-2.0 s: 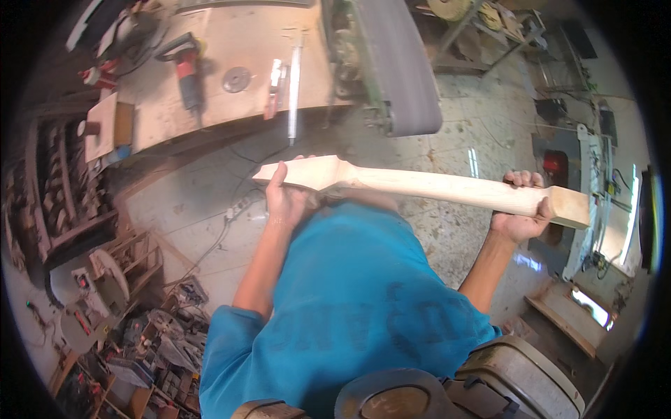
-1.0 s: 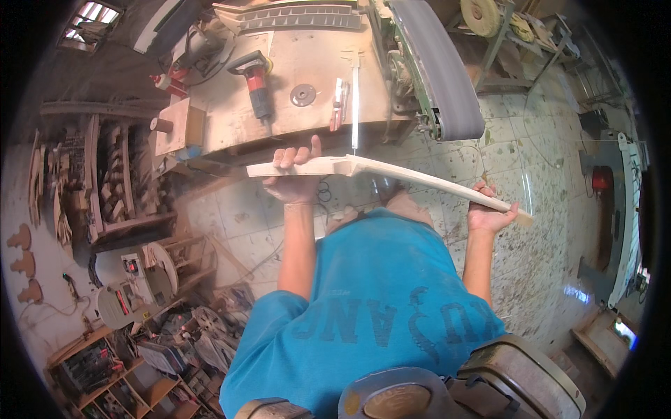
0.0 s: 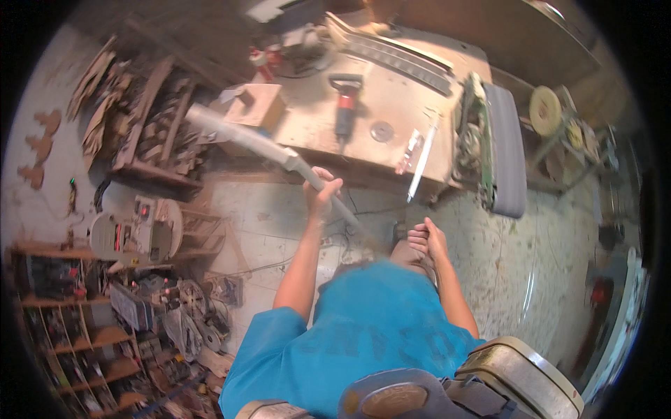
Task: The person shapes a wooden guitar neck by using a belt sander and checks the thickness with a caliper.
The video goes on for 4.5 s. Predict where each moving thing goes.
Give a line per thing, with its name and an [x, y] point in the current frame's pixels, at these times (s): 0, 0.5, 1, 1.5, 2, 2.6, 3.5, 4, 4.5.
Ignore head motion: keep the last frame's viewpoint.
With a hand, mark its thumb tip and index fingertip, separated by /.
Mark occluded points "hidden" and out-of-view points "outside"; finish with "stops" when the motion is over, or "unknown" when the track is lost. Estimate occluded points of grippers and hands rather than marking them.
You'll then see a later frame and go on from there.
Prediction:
pale wooden guitar neck: [310, 176] [291, 197] [279, 213] [302, 234] [310, 247] [311, 248] [318, 247] stops
long steel caliper: [426, 152] [421, 153] [438, 144] [374, 195] [385, 225] [392, 220] [408, 221] stops
left hand: [337, 180]/[327, 179] [309, 201]/[301, 206] [295, 224]/[289, 223] [313, 248]/[309, 252] [319, 265]/[322, 256] [322, 265]/[318, 265] [327, 264]/[317, 267] stops
right hand: [427, 217]/[415, 229] [415, 169]/[407, 179] [428, 184]/[422, 193] [381, 199]/[391, 181] [370, 211]/[372, 191] [374, 210]/[377, 189] [380, 209]/[385, 197] [379, 212]/[386, 197] [390, 207]/[396, 195]

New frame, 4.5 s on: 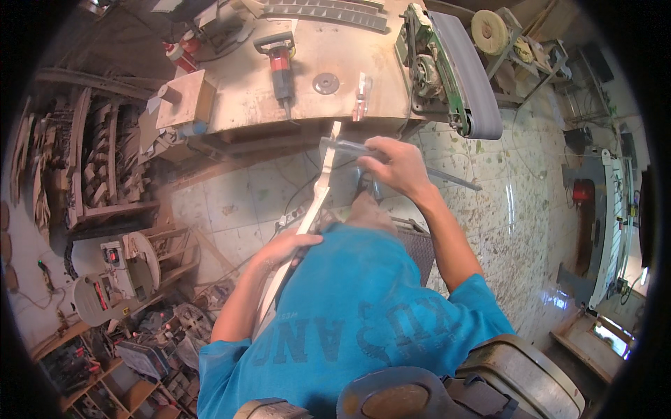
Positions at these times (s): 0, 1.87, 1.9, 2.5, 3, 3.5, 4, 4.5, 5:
pale wooden guitar neck: [306, 223] [306, 223] [306, 223] [306, 221] [307, 221] [308, 223] [307, 223] [307, 222] [303, 195]
long steel caliper: [401, 162] [406, 171] [406, 171] [407, 167] [408, 167] [411, 168] [411, 168] [411, 168] [375, 94]
left hand: [323, 236]/[312, 246] [323, 238]/[315, 243] [323, 238]/[315, 243] [324, 236]/[316, 241] [324, 237]/[317, 242] [324, 236]/[317, 242] [325, 236]/[318, 242] [324, 237]/[317, 243] [321, 200]/[303, 206]
right hand: [368, 156]/[370, 142] [364, 167]/[367, 147] [364, 166]/[366, 147] [360, 164]/[364, 143] [363, 163]/[367, 144] [361, 162]/[368, 143] [361, 162]/[371, 148] [361, 162]/[372, 148] [376, 102]/[373, 98]

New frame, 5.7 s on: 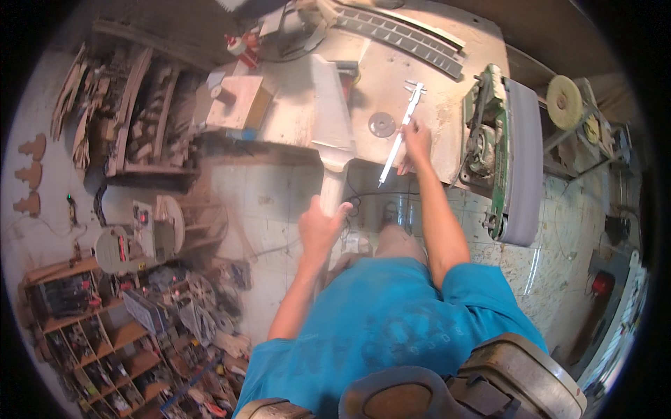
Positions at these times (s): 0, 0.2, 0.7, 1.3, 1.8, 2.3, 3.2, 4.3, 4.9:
pale wooden guitar neck: [329, 204] [329, 190] [348, 201] [474, 311] [517, 320] [533, 325] [544, 312] [552, 291] [556, 291]
left hand: [351, 203]/[327, 207] [352, 190]/[333, 191] [347, 185]/[360, 186] [410, 239]/[441, 248] [469, 207]/[488, 208] [489, 211]/[501, 208] [482, 217]/[497, 213] stops
right hand: [404, 125]/[408, 119] [388, 194]/[384, 189] [379, 295]/[395, 266] [483, 359]/[507, 336] [513, 374]/[550, 349] [554, 342]/[575, 327] [568, 329]/[587, 309] [582, 302]/[593, 289] [584, 299]/[594, 284]

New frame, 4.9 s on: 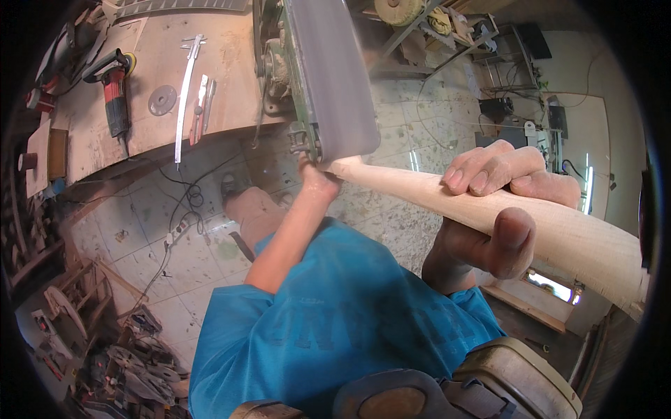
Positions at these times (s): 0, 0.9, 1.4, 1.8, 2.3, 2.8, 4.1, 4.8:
pale wooden guitar neck: [446, 197] [443, 193] [447, 188] [448, 185] [450, 177] [445, 181] [441, 178] [446, 172]
right hand: [521, 221]/[528, 178] [517, 216]/[528, 173] [526, 202]/[531, 166] [528, 191]/[530, 164] [513, 165]/[543, 159] [527, 188]/[529, 167] [516, 169]/[525, 153] [512, 158]/[524, 157]

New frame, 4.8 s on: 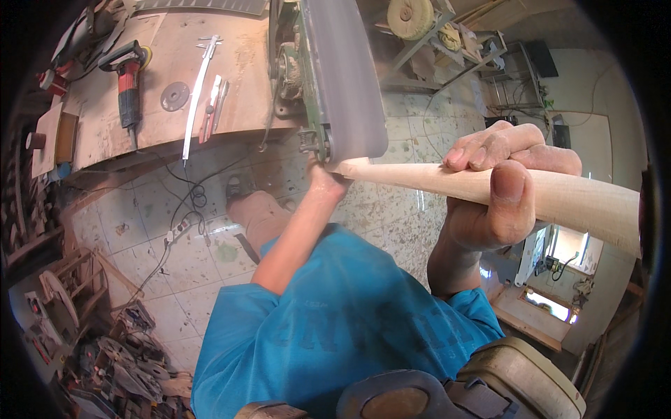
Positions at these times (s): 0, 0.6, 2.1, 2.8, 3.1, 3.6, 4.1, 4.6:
pale wooden guitar neck: [449, 180] [376, 211] [322, 226] [418, 259] [441, 248] [448, 239] [450, 234] [454, 223]
left hand: [317, 149]/[337, 139] [233, 195]/[247, 183] [177, 202]/[190, 176] [304, 141]/[325, 138] [305, 131]/[329, 128] [310, 140]/[334, 134] stops
right hand: [512, 157]/[523, 157] [470, 213]/[455, 191] [413, 252]/[403, 231] [434, 314]/[489, 288] [433, 276]/[503, 252] [445, 244]/[522, 226] [436, 238]/[530, 214] [448, 222]/[535, 203]

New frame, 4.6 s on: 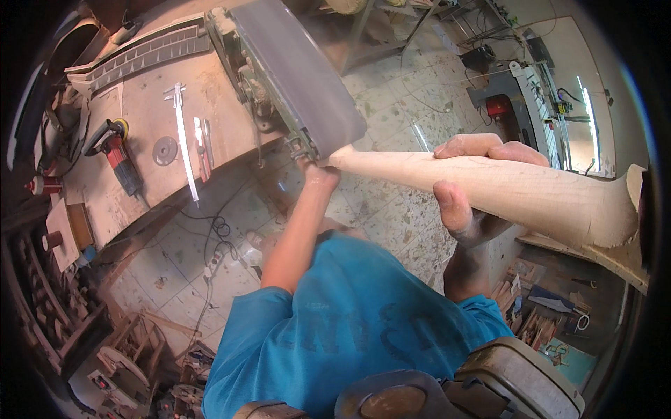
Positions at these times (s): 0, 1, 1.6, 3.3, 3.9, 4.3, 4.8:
pale wooden guitar neck: [449, 176] [447, 168] [446, 162] [440, 140] [441, 122] [429, 123] [233, 239]
left hand: [303, 141]/[319, 128] [302, 142]/[316, 128] [301, 145]/[315, 131] [308, 141]/[323, 127] [308, 137]/[323, 122] [286, 148]/[306, 134] [197, 245]/[228, 218]
right hand: [424, 186]/[501, 140] [432, 176]/[504, 137] [436, 169]/[506, 130] [439, 132]/[480, 105] [435, 118]/[490, 92] [454, 121]/[483, 103] [318, 232]/[301, 213]

